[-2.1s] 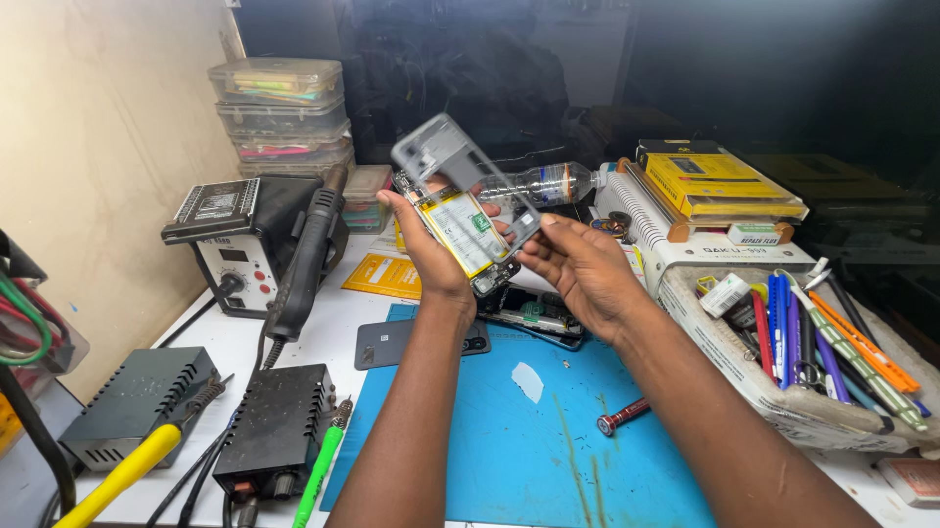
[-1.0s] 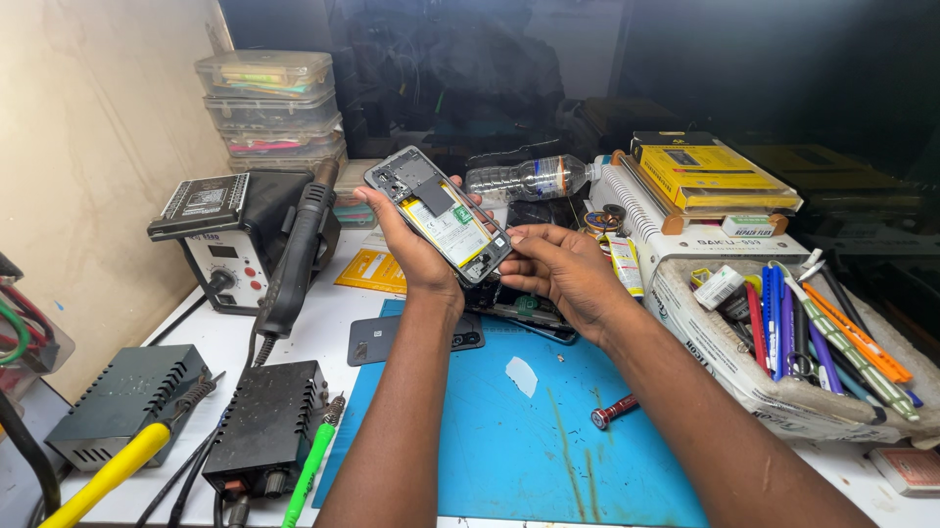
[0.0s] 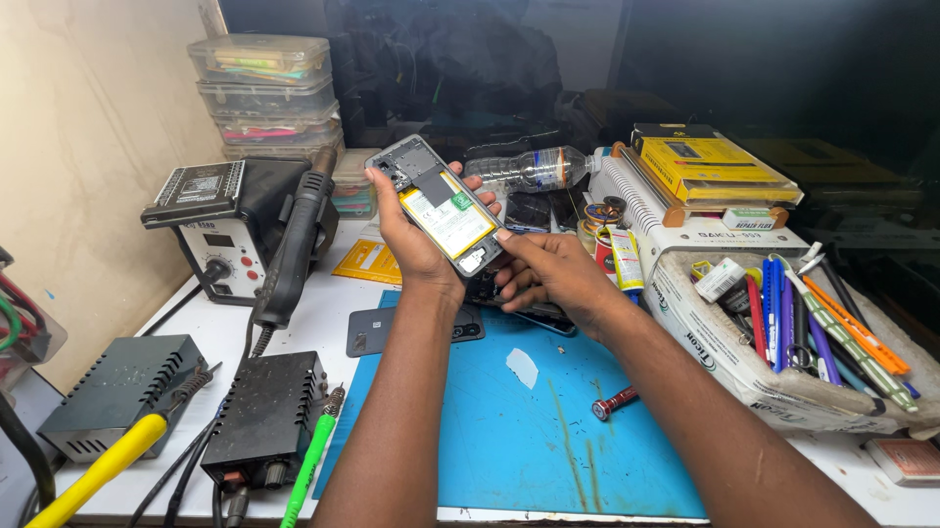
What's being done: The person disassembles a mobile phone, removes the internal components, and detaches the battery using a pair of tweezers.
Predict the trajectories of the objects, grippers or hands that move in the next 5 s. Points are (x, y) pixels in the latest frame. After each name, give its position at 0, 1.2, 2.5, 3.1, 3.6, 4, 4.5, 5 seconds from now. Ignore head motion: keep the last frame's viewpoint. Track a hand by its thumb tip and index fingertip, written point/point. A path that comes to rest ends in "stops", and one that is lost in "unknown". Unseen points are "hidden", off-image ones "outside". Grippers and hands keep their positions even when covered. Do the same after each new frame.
smartphone with exposed yellow-edged battery: (436, 207) (508, 227) (548, 281) (468, 224) (488, 197) (473, 196) (479, 200) (492, 201)
gray plastic phone midframe: (436, 205) (508, 226) (548, 281) (468, 224) (488, 195) hidden hidden hidden
left hand: (366, 181)/(454, 163) (490, 184)/(550, 207) (564, 260)/(597, 293) (457, 193)/(485, 204) (463, 166)/(477, 194) (486, 177)/(495, 169) (499, 190)/(500, 177) (514, 197)/(514, 181)
right hand: (504, 234)/(498, 268) (593, 169)/(551, 197) (568, 184)/(547, 206) (545, 200)/(532, 192) (521, 239)/(523, 218) (516, 227)/(501, 209) (510, 233)/(509, 215) (518, 219)/(526, 186)

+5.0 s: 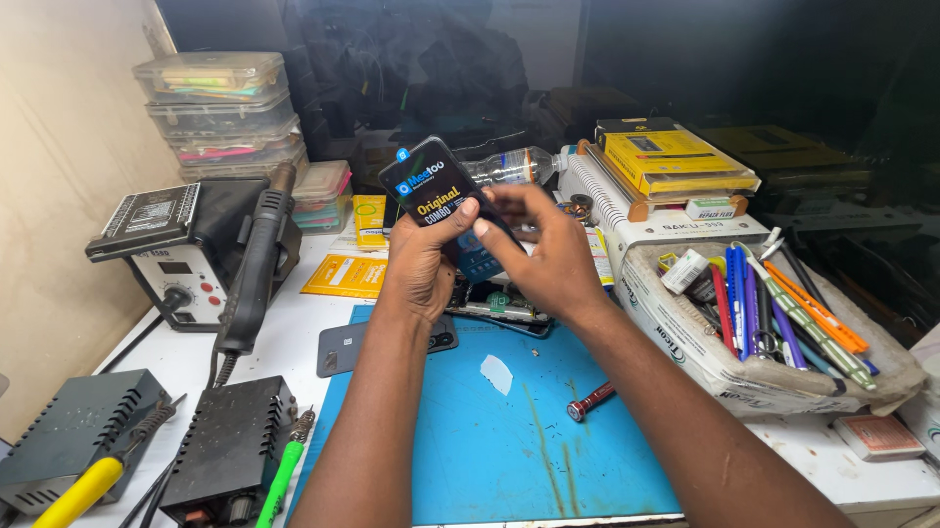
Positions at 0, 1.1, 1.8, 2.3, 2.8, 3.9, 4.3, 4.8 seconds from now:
smartphone with exposed yellow-edged battery: (452, 210) (486, 221) (478, 197) (481, 210) (497, 212) (501, 204) (501, 169) (468, 194)
left hand: (474, 204)/(474, 187) (476, 241)/(488, 202) (440, 193)/(432, 177) (464, 203)/(452, 186) (490, 212)/(480, 185) (474, 219)/(494, 195) (483, 194)/(427, 193) (464, 200)/(464, 191)
right hand: (479, 227)/(486, 192) (516, 227)/(506, 213) (497, 220)/(513, 204) (504, 228)/(506, 212) (515, 206)/(517, 177) (516, 222)/(503, 194) (553, 176)/(553, 162) (492, 230)/(501, 205)

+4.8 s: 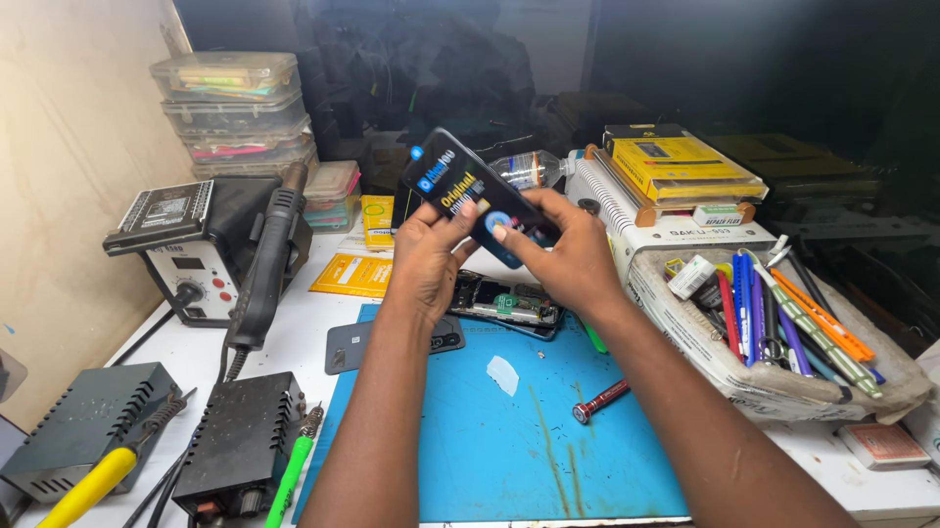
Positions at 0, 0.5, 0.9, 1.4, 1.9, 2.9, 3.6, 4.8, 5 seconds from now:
smartphone with exposed yellow-edged battery: (476, 198) (480, 202) (493, 218) (505, 222) (509, 211) (563, 212) (540, 218) (442, 232) (439, 231)
left hand: (472, 205)/(472, 195) (477, 211)/(471, 188) (499, 224)/(497, 206) (509, 230)/(506, 209) (510, 222)/(502, 201) (537, 224)/(533, 227) (534, 228)/(528, 224) (350, 189)/(455, 197) (349, 186)/(452, 194)
right hand: (499, 234)/(508, 210) (497, 223)/(504, 199) (506, 218)/(510, 197) (506, 211)/(525, 179) (519, 209)/(514, 200) (597, 181)/(568, 192) (557, 185)/(535, 191) (465, 254)/(458, 270) (466, 253)/(456, 262)

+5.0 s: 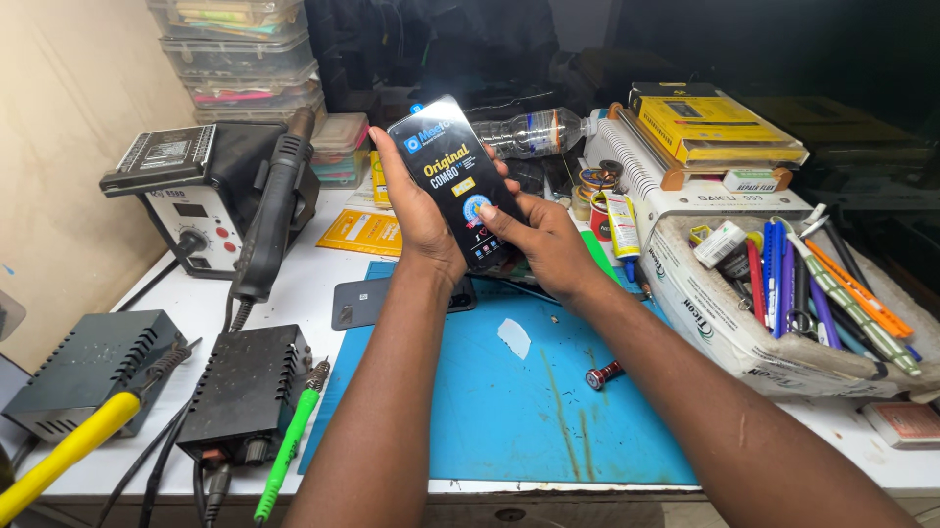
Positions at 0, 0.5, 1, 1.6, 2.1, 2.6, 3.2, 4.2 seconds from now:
smartphone with exposed yellow-edged battery: (460, 185) (459, 177) (486, 162) stops
left hand: (366, 131)/(475, 144) (360, 126)/(473, 133) (398, 87)/(516, 124) (405, 80)/(521, 120) (399, 80)/(516, 121) (403, 83)/(519, 125) (400, 83)/(514, 121) (403, 85)/(516, 129)
right hand: (486, 210)/(475, 219) (488, 201)/(473, 204) (511, 194)/(494, 196) (507, 193)/(493, 205) (505, 195)/(495, 209) (503, 196)/(498, 218) stops

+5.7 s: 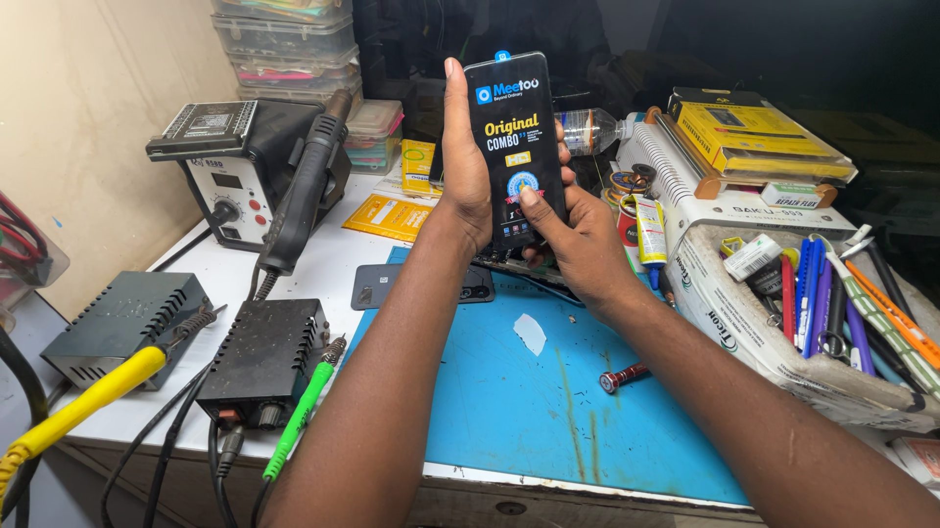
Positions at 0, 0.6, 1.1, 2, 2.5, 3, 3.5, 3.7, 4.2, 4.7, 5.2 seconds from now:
smartphone with exposed yellow-edged battery: (515, 153) (516, 153) (517, 153) (517, 154) (516, 154) (535, 152) (528, 152) (512, 151) (526, 151) (443, 220) (407, 302)
gray plastic phone midframe: hidden hidden hidden hidden hidden (535, 152) (528, 152) (512, 151) (526, 151) (443, 220) (407, 302)
left hand: (442, 69)/(553, 118) (441, 67)/(553, 121) (441, 66)/(553, 117) (439, 70)/(558, 113) (411, 105)/(513, 123) (517, 96)/(556, 154) (535, 146)/(542, 153) (518, 139)/(521, 133) (529, 130)/(540, 124) (415, 225)/(425, 222) (368, 308)/(402, 309)
right hand: (528, 194)/(525, 218) (526, 194)/(520, 217) (528, 194)/(521, 216) (529, 193)/(522, 216) (533, 188)/(528, 204) (585, 192)/(577, 150) (580, 189)/(566, 144) (607, 190)/(634, 110) (593, 165)/(572, 188) (566, 222)/(541, 244) (577, 486)/(555, 385)

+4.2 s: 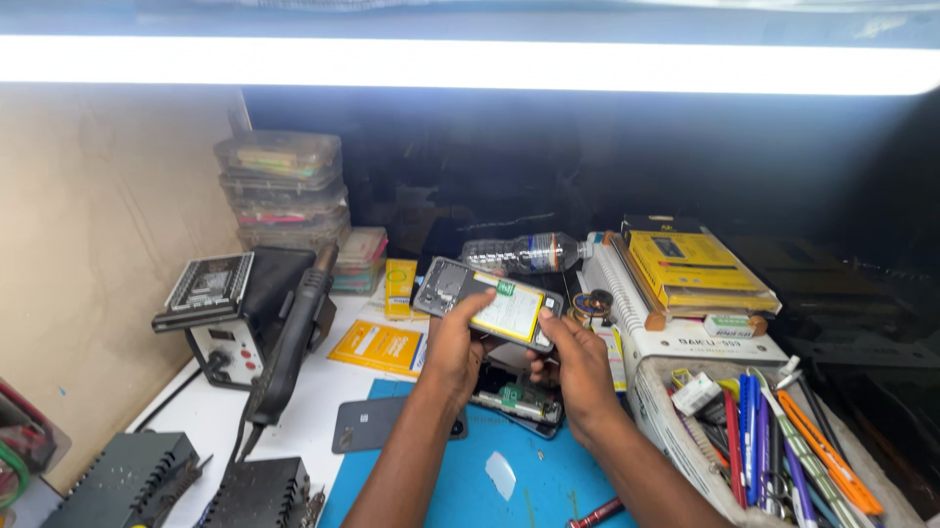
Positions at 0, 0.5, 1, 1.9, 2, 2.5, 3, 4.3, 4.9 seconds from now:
smartphone with exposed yellow-edged battery: (488, 304) (414, 384) (379, 482) (373, 520) (386, 522) (434, 480) (423, 477) outside outside
gray plastic phone midframe: (488, 304) (414, 384) (379, 482) (373, 520) (386, 522) (434, 480) (423, 477) outside outside
red precision screwdriver: (596, 515) (596, 515) (596, 515) (596, 515) (596, 515) outside (628, 502) (492, 381) (499, 375)
left hand: (488, 291)/(500, 279) (389, 395)/(399, 383) (345, 496)/(376, 484) outside/(363, 517) outside (410, 485)/(431, 481) (399, 487)/(416, 477) (425, 521)/(444, 504) (425, 519)/(442, 498)
right hand: (545, 315)/(530, 331) (521, 375)/(504, 385) outside (506, 526)/(484, 463) (566, 504)/(546, 451) outside (607, 458)/(594, 475) (481, 410)/(505, 392) (481, 396)/(512, 390)

